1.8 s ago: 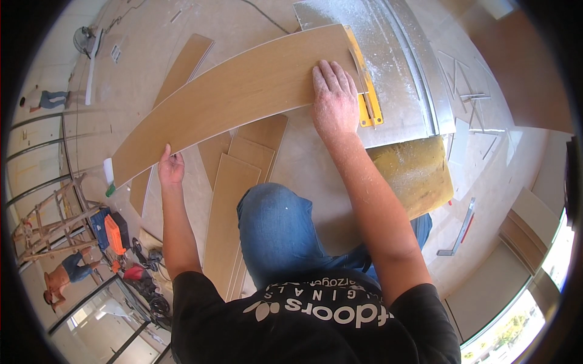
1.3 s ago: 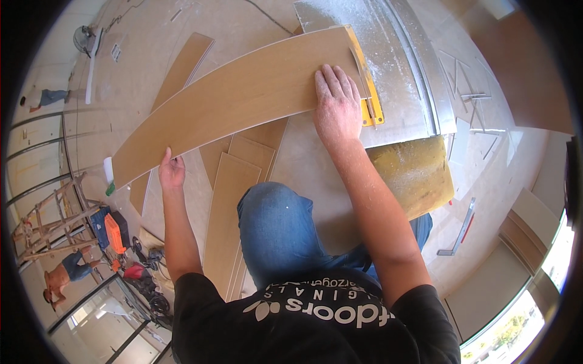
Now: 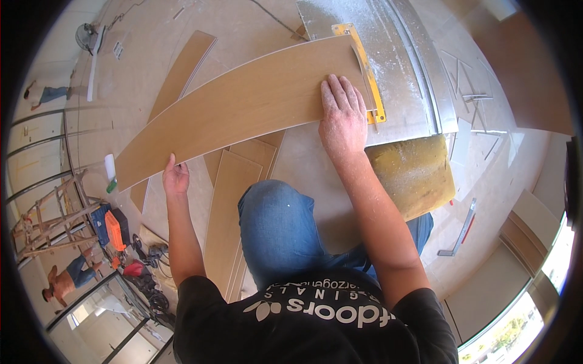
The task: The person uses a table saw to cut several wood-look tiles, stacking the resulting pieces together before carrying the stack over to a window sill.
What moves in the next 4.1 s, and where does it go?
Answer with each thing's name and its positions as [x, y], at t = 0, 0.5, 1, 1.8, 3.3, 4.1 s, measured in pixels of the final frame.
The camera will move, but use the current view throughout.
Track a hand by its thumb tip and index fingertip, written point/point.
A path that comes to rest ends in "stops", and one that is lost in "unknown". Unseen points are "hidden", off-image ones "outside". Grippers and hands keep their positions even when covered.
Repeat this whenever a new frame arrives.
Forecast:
long wood-look tile: [232, 106] [233, 108] [234, 111] [236, 113] [233, 115] [211, 163]
left hand: [171, 154]/[171, 150] [172, 157]/[172, 152] [172, 159]/[172, 154] [173, 162]/[173, 156] [174, 163]/[173, 157] [185, 197]/[182, 188]

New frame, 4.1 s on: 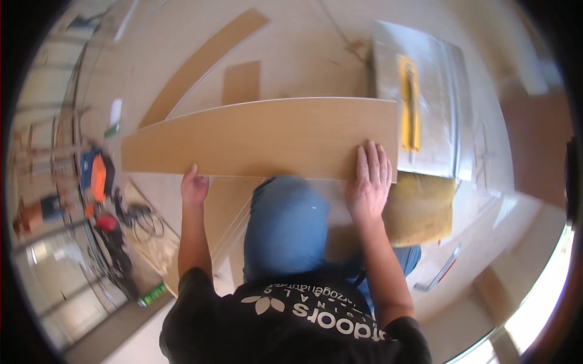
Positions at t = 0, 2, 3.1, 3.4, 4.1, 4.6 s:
long wood-look tile: [251, 138] [247, 18] stops
long wood-look tile: [223, 218] [227, 202] [233, 215] [233, 207] [214, 136] [227, 60]
left hand: [193, 165]/[192, 155] [239, 176]/[222, 167] [259, 204]/[250, 192] [216, 258]/[223, 254] [165, 203]/[167, 194] [156, 102]/[160, 96]
right hand: [363, 172]/[363, 147] [382, 165]/[382, 154] [314, 169]/[320, 160] [284, 172]/[289, 174] [317, 114]/[319, 77] [338, 76]/[334, 53]

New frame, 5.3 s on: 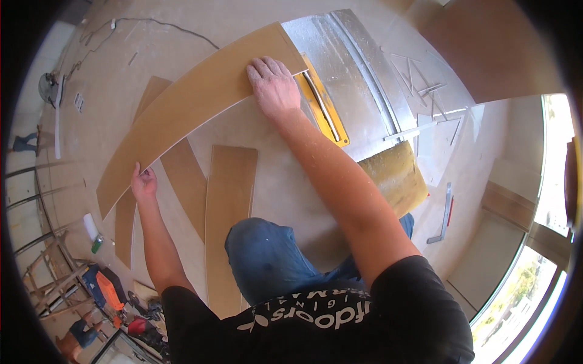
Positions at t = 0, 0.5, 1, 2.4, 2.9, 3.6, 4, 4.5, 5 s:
left hand: [136, 162]/[138, 160] [134, 162]/[134, 159] [134, 162]/[133, 160] [131, 165]/[131, 162] [132, 165]/[132, 163] [132, 168]/[132, 165] [133, 169]/[133, 166] [134, 172]/[134, 168] [135, 174]/[136, 172]

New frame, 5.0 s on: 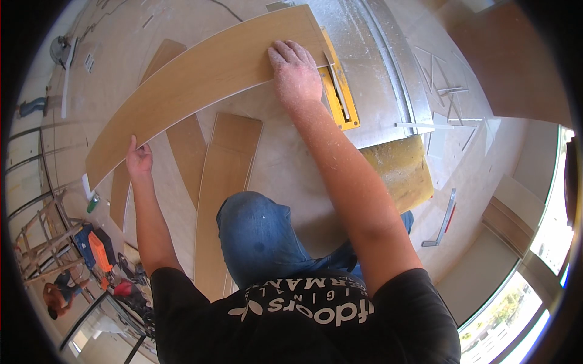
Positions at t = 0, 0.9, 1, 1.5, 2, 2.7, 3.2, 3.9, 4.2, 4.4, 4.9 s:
long wood-look tile: [189, 80] [190, 89] [190, 90] [191, 95] [194, 97] [200, 101] [202, 105] [202, 109] [203, 112] [203, 113] [204, 117]
left hand: [133, 136]/[134, 133] [134, 143]/[136, 140] [134, 144]/[135, 141] [135, 147]/[136, 144] [136, 151]/[137, 147] [136, 156]/[137, 151] [140, 159]/[141, 155] [140, 164]/[141, 159] [141, 167]/[141, 162] stops
right hand: [281, 65]/[273, 49] [283, 73]/[276, 58] [282, 74]/[276, 58] [283, 81]/[278, 63] [285, 85]/[280, 68] [288, 92]/[282, 74] [291, 99]/[284, 80] [292, 107]/[287, 87] [294, 110]/[287, 89] [294, 112]/[288, 91] [295, 116]/[290, 96]

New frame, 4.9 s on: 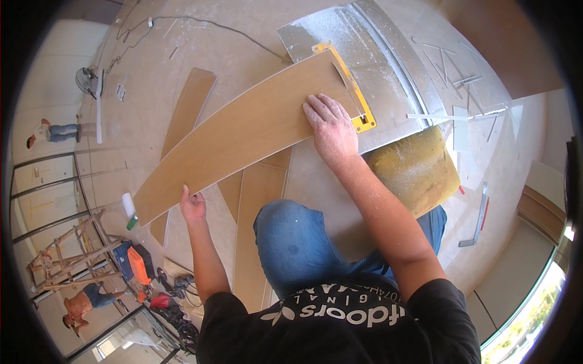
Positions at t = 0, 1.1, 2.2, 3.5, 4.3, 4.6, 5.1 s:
long wood-look tile: [239, 133] [241, 139] [245, 142] [245, 143] [221, 169] [178, 186] [169, 165]
thin white offcut strip: [430, 116] [430, 116] [430, 116] [430, 116] [430, 116] [419, 89] hidden
left hand: [183, 185]/[184, 181] [186, 190]/[187, 185] [188, 194]/[189, 189] [188, 196]/[189, 191] [184, 234]/[184, 228] [177, 233]/[176, 231] [175, 182]/[176, 181]
right hand: [318, 124]/[311, 106] [322, 132]/[313, 113] [325, 136]/[315, 117] unknown

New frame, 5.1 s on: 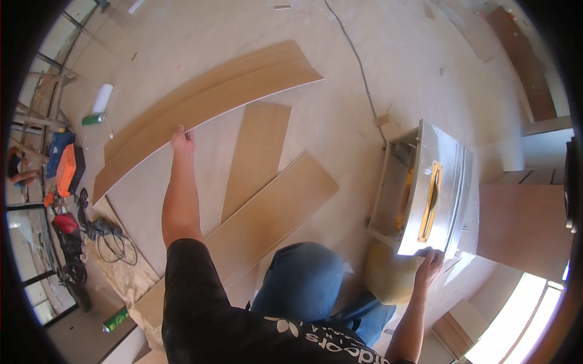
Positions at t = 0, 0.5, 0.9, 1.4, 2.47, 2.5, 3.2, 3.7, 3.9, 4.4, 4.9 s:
long wood-look tile: [196, 105] [202, 92] [317, 67] stops
long wood-look tile: [241, 232] [241, 232] [241, 232] [231, 232] [220, 252] [217, 252] [284, 138] [318, 107] [324, 110] [336, 111] [338, 110]
left hand: [179, 124]/[179, 123] [194, 117]/[198, 120] [230, 188]/[231, 192] [235, 228]/[219, 212] [197, 287]/[201, 281] [192, 287]/[195, 282] [183, 162]/[183, 154] [238, 107]/[239, 105] [241, 107]/[241, 105] [245, 104]/[245, 101] [244, 103]/[243, 99]
right hand: [433, 250]/[430, 251] [430, 247]/[428, 250] [422, 235]/[424, 238] [447, 277]/[452, 276] [306, 207]/[309, 209] [302, 205]/[306, 208] [379, 178]/[383, 158] [405, 154]/[409, 143] [407, 157]/[412, 147] [412, 160]/[416, 147] [412, 161]/[415, 147]

